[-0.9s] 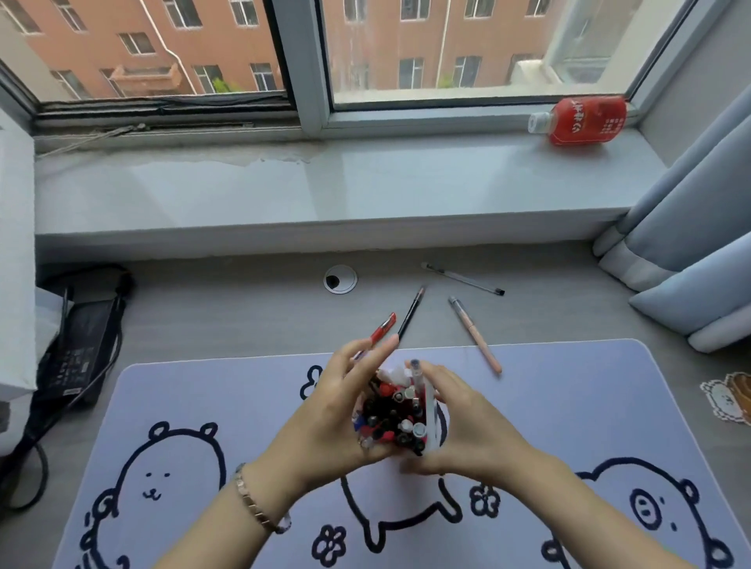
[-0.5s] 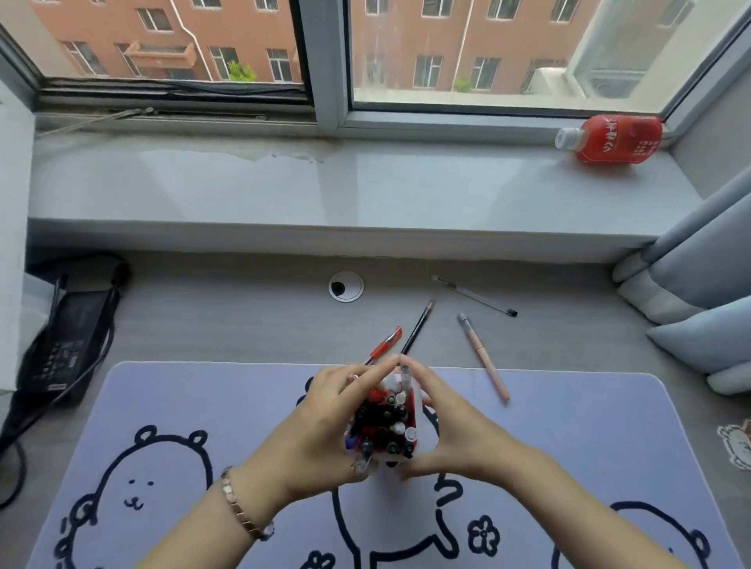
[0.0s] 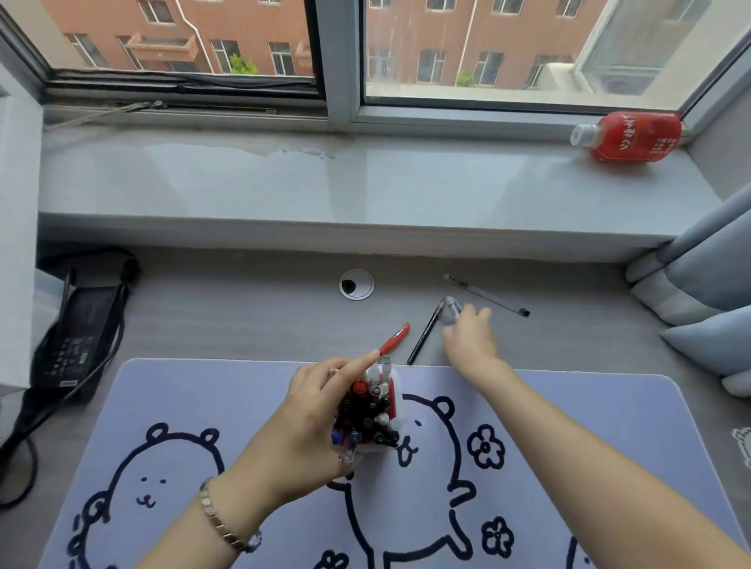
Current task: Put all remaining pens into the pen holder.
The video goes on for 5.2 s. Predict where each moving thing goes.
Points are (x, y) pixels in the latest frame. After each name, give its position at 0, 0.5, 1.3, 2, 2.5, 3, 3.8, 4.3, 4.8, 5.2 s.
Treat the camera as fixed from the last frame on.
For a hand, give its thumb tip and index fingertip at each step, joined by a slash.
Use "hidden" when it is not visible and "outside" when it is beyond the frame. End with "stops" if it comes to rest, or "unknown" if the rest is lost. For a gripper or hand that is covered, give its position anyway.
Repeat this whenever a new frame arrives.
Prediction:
white pen holder full of pens: (368, 413) (363, 420) (386, 438) (385, 462) (384, 462) (375, 452) (376, 454) (374, 457) (377, 452) (377, 450)
pink pen with grey cap: (458, 319) (471, 334) (511, 444) (491, 444) (420, 469) hidden hidden hidden hidden hidden
black pen: (425, 333) (448, 351) (451, 448) hidden hidden hidden hidden hidden hidden hidden
red-capped pen: (388, 346) (388, 346) (388, 346) (388, 346) (388, 346) (388, 346) (458, 432) (408, 448) stops
left hand: (357, 444)/(380, 359) (378, 452)/(369, 357) (420, 435)/(404, 420) (394, 427)/(411, 401) (397, 430)/(407, 387) (400, 488)/(393, 401) (401, 482)/(391, 410) (392, 509)/(394, 404) (393, 495)/(392, 394) (391, 500)/(389, 391)
right hand: (455, 327)/(463, 320) (450, 327)/(465, 294) (465, 425)/(515, 403) (485, 436)/(463, 415) (410, 450)/(421, 422) (425, 350)/(407, 328) (451, 414)/(464, 429) (407, 441)/(408, 419) (481, 337)/(472, 313) (506, 314)/(504, 309)

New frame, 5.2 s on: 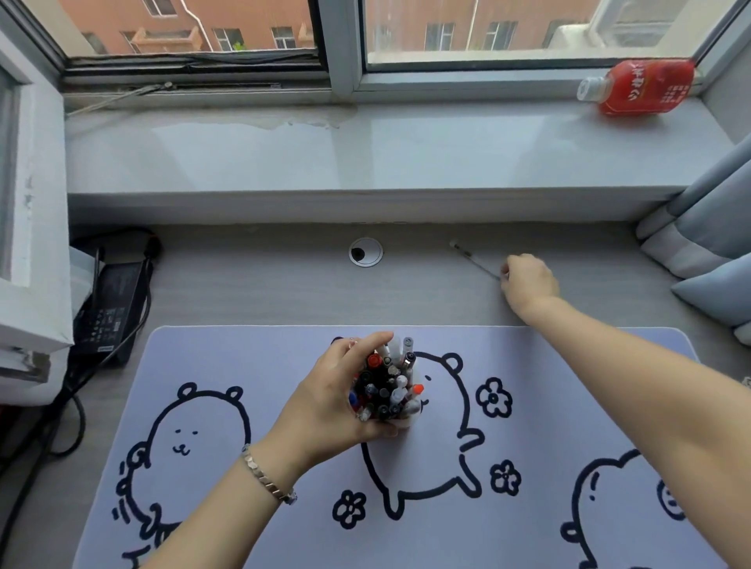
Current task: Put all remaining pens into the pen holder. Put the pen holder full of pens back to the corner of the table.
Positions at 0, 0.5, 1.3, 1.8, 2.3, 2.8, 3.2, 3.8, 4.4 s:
white pen holder full of pens: (386, 388) (385, 392) (386, 398) (394, 397) (386, 404) (386, 401) (381, 399) (379, 388) (270, 279)
red-capped pen: (417, 389) (415, 389) (412, 391) (408, 388) (406, 400) (407, 407) (409, 406) (406, 388) (283, 262)
clear pen with black tip: (483, 266) (496, 387) (451, 385) (497, 399) (464, 380) (422, 353) (401, 377) hidden hidden
left hand: (400, 433)/(395, 335) (403, 437)/(394, 340) (403, 433)/(392, 337) (413, 392)/(412, 377) (420, 432)/(406, 358) (416, 443)/(391, 333) (405, 452)/(378, 337) (400, 438)/(368, 329) (277, 313)/(248, 224)
right hand: (512, 274)/(511, 270) (469, 375)/(462, 386) (428, 378)/(432, 386) (480, 357)/(477, 363) (446, 354)/(454, 361) (397, 336)/(405, 328) (411, 360)/(405, 341) (439, 354)/(427, 342) (447, 343)/(447, 337)

